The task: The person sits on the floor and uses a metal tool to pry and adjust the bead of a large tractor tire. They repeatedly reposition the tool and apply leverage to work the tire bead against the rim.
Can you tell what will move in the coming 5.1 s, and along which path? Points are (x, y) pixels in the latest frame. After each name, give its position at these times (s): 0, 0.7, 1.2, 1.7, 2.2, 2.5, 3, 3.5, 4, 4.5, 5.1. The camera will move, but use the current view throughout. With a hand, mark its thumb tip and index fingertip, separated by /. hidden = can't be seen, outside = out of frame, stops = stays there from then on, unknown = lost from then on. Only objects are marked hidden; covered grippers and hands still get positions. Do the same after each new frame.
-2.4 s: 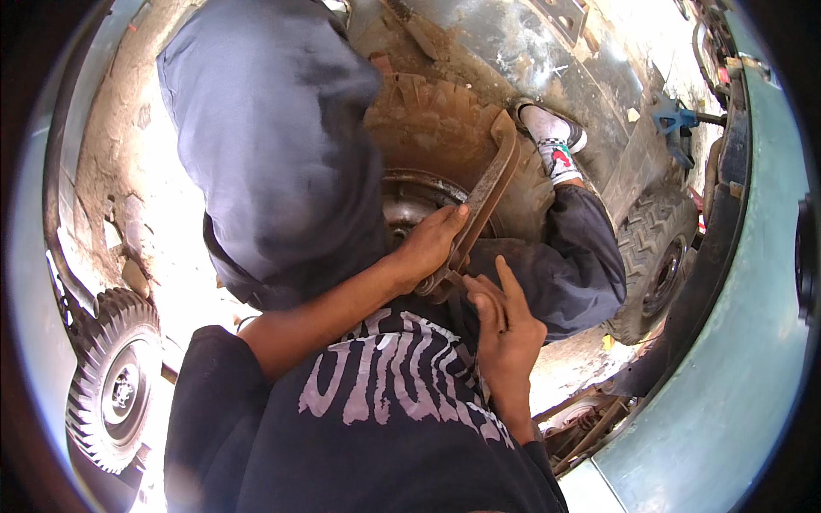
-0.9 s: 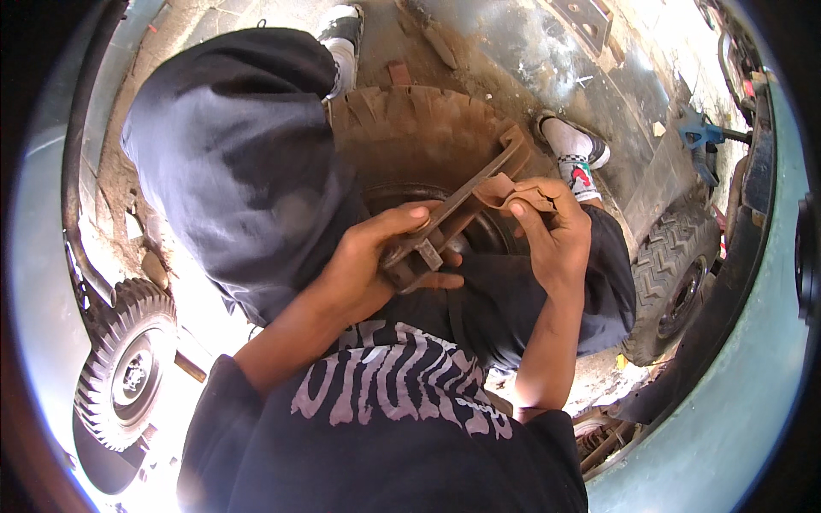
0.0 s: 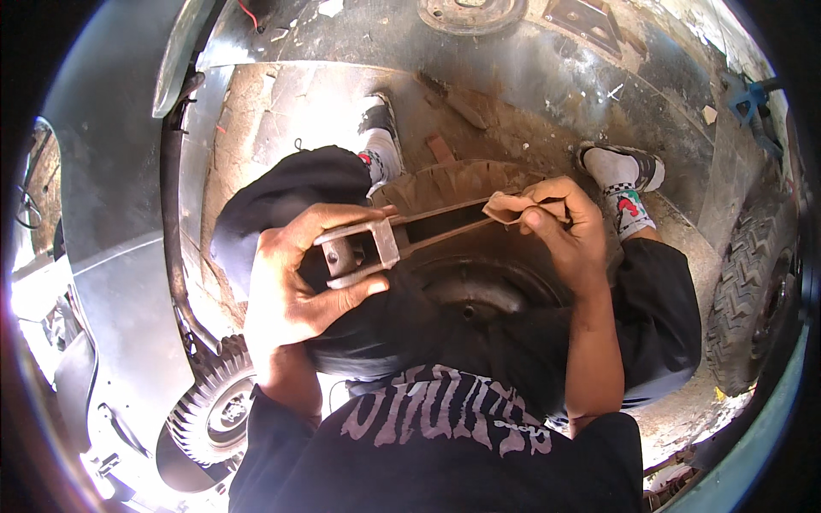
rusty metal lever arm: (436, 226) (441, 208) (451, 216) (447, 212) (431, 202) (432, 198) (439, 195) (448, 195) (442, 183) (455, 183) (479, 171)
folded brown sandpaper piece: (508, 208) (502, 210) (459, 213) (446, 195) (432, 190) (429, 187) (486, 189) (505, 189) (508, 177) (554, 162) (531, 160)
left hand: (385, 282)/(376, 217) (392, 225)/(370, 189) (405, 242)/(391, 192) (386, 228)/(379, 180) (353, 211)/(357, 167) (350, 203)/(357, 167) (342, 194)/(352, 162) (327, 194)/(341, 164) (352, 152)/(345, 132) (373, 154)/(353, 141) (414, 99)/(391, 115)
right hand: (527, 212)/(526, 198) (505, 220)/(520, 202) (473, 226)/(474, 212) (477, 206)/(468, 187) (466, 204)/(449, 192) (473, 204)/(451, 189) (516, 196)/(492, 179) (537, 201)/(512, 183) (526, 180)/(514, 168) (548, 155)/(544, 151) (517, 149)/(513, 146)

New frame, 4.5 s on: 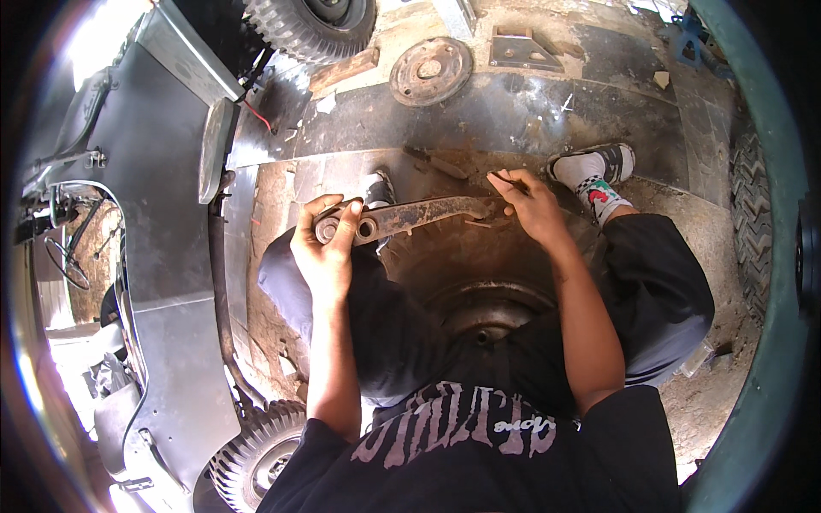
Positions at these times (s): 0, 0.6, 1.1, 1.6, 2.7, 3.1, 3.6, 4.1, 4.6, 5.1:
rusty metal lever arm: (416, 214) (421, 198) (413, 199) (408, 206) (406, 205) (405, 205) (406, 206) (408, 206) (402, 217) (407, 208)
folded brown sandpaper piece: (508, 181) (486, 186) (459, 188) (403, 195) (457, 194) (436, 181) (445, 185) (443, 185) (388, 200) (446, 196)
left hand: (352, 206)/(339, 200) (360, 162)/(355, 177) (337, 183)/(350, 179) (328, 187)/(340, 183) (321, 195)/(335, 192) (325, 191)/(340, 188) (325, 194)/(341, 191) (331, 199)/(345, 196) stops
right hand: (495, 176)/(501, 176) (469, 180)/(470, 180) (440, 176)/(447, 182) (386, 193)/(397, 191) (429, 193)/(435, 197) (434, 183)/(428, 178) (450, 173)/(442, 171) (435, 196)/(432, 173) (399, 203)/(401, 193) (435, 192)/(440, 189)

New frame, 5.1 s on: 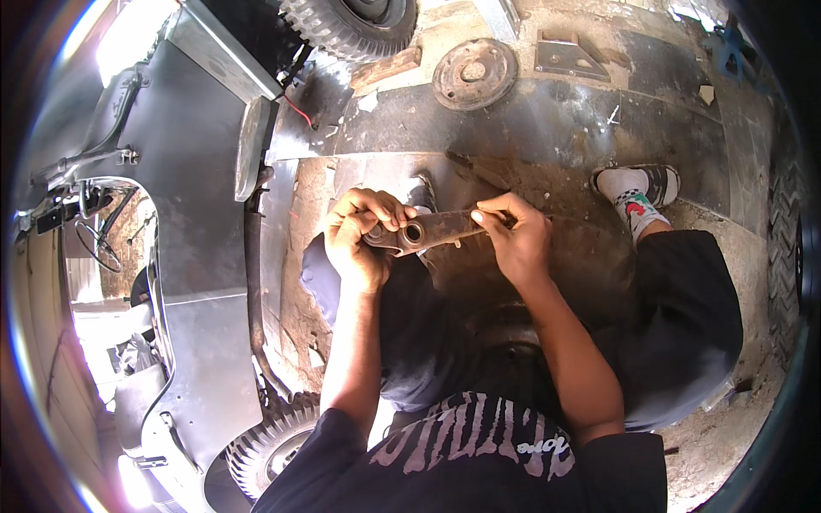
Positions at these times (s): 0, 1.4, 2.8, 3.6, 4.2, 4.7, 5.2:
folded brown sandpaper piece: (488, 213) (534, 199) (480, 223) (464, 226) (451, 229) (488, 208) (441, 230)
left hand: (368, 218)/(381, 216) (354, 208)/(384, 220) (335, 206)/(372, 226) (342, 201)/(367, 232) (354, 196)/(367, 224) (356, 187)/(364, 215) (372, 198)/(375, 231)
right hand: (476, 208)/(481, 205) (522, 195)/(524, 191) (475, 220)/(477, 214) (472, 226)/(473, 216) (453, 233)/(452, 222) (483, 208)/(485, 202) (449, 239)/(443, 228)

